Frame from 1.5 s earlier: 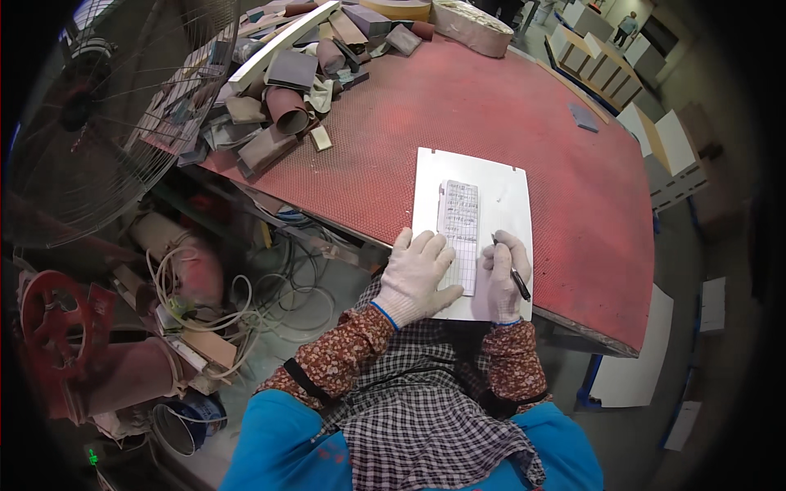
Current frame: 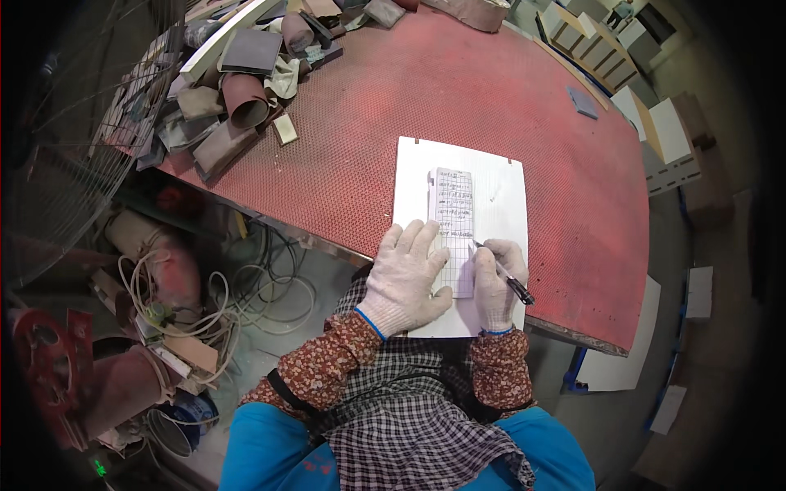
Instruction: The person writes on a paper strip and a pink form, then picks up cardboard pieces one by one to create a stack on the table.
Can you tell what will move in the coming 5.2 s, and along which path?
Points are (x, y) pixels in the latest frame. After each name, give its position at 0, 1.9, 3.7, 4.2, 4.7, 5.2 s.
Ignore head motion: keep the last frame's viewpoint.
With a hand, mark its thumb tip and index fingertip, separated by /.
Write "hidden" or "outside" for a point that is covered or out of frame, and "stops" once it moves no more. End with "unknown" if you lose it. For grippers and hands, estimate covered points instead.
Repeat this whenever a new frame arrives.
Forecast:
right hand: (481, 253)/(483, 248) (468, 253)/(467, 249) stops

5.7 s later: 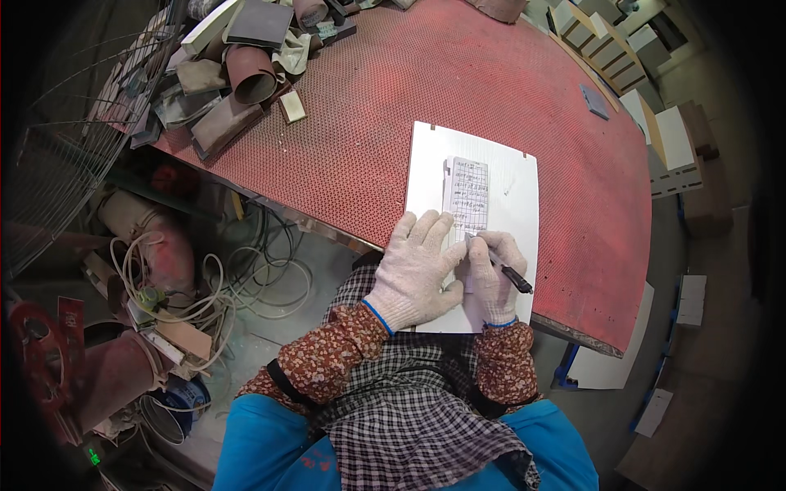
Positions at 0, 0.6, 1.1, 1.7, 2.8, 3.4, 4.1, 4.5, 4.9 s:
right hand: (475, 242)/(475, 243) (476, 243)/(474, 243) (481, 242)/(478, 244) (479, 241)/(477, 244) (478, 243)/(477, 245) (480, 241)/(478, 244) (479, 243)/(479, 245) (477, 243)/(476, 246) (505, 233)/(507, 221)

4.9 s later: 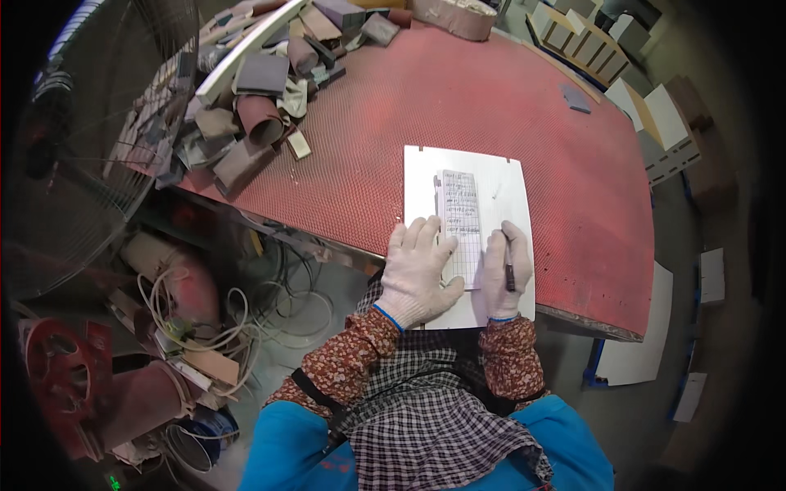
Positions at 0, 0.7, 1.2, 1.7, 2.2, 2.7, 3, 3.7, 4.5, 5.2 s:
white gridded paper strip: (461, 227) (402, 266) (386, 324) (423, 365) (374, 369) hidden hidden hidden hidden hidden
black pen: (508, 263) (413, 414) (448, 382) (445, 361) (378, 363) hidden hidden hidden hidden hidden
white rectangular board: (470, 231) (470, 231) (470, 231) (470, 231) (470, 231) (470, 231) (482, 237) (488, 250) (496, 358) hidden
left hand: (457, 278)/(451, 238) (385, 302)/(385, 277) (373, 372)/(394, 324) (416, 398)/(425, 363) (377, 388)/(380, 367) (396, 258)/(393, 247) (411, 250)/(405, 242) (407, 250)/(402, 241) (450, 318)/(454, 327) (382, 261)/(375, 252)
right hand: (500, 233)/(501, 223) (421, 399)/(411, 385) (448, 384)/(445, 373) (448, 356)/(469, 319) (403, 362)/(410, 332) (540, 334)/(533, 334) (563, 323)/(546, 321) (576, 339)/(556, 323) (567, 378)/(549, 365) (463, 304)/(453, 305)

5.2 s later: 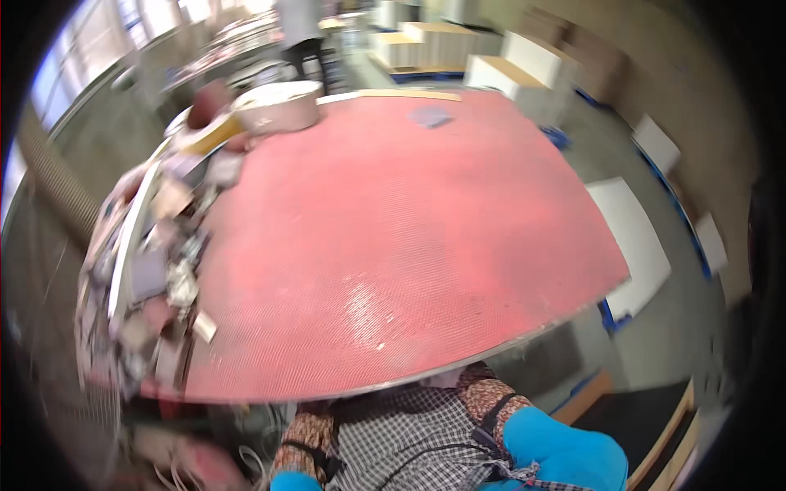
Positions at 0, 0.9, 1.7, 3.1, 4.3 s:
left hand: (331, 362)/(323, 356) (318, 377)/(305, 371) (411, 441)/(418, 419) (552, 273)/(538, 277) (683, 328)/(665, 335)
right hand: (425, 357)/(416, 364) (415, 403)/(414, 400) (477, 393)/(476, 394) unknown

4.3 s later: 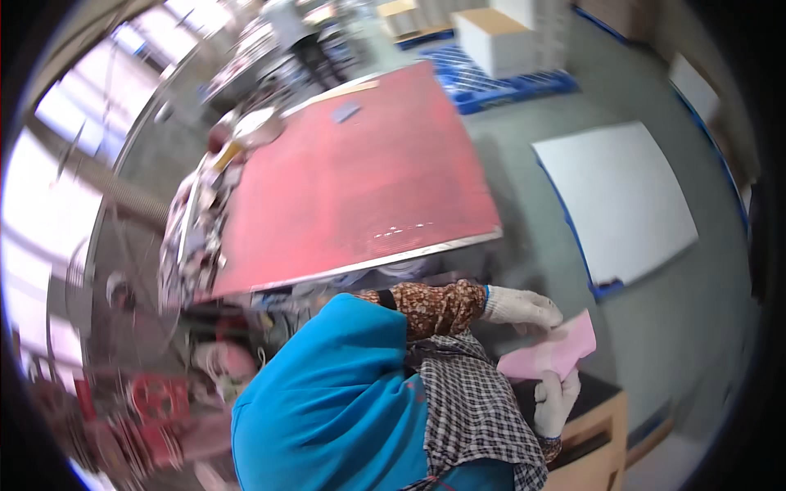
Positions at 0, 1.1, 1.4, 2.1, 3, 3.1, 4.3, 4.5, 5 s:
pink paper form: (551, 350) (257, 252) (239, 231) (224, 274) (245, 260) (249, 255) stops
left hand: (557, 322)/(556, 322) (264, 270)/(268, 264) (236, 282)/(233, 288) (231, 297)/(224, 301) (255, 289)/(257, 293) (255, 286)/(256, 286) (263, 288)/(259, 273) stops
right hand: (546, 373)/(550, 370) (278, 243)/(276, 248) (257, 232)/(253, 232) (248, 274)/(241, 274) (260, 252)/(262, 250) (263, 243)/(265, 242) (262, 237)/(264, 236) stops

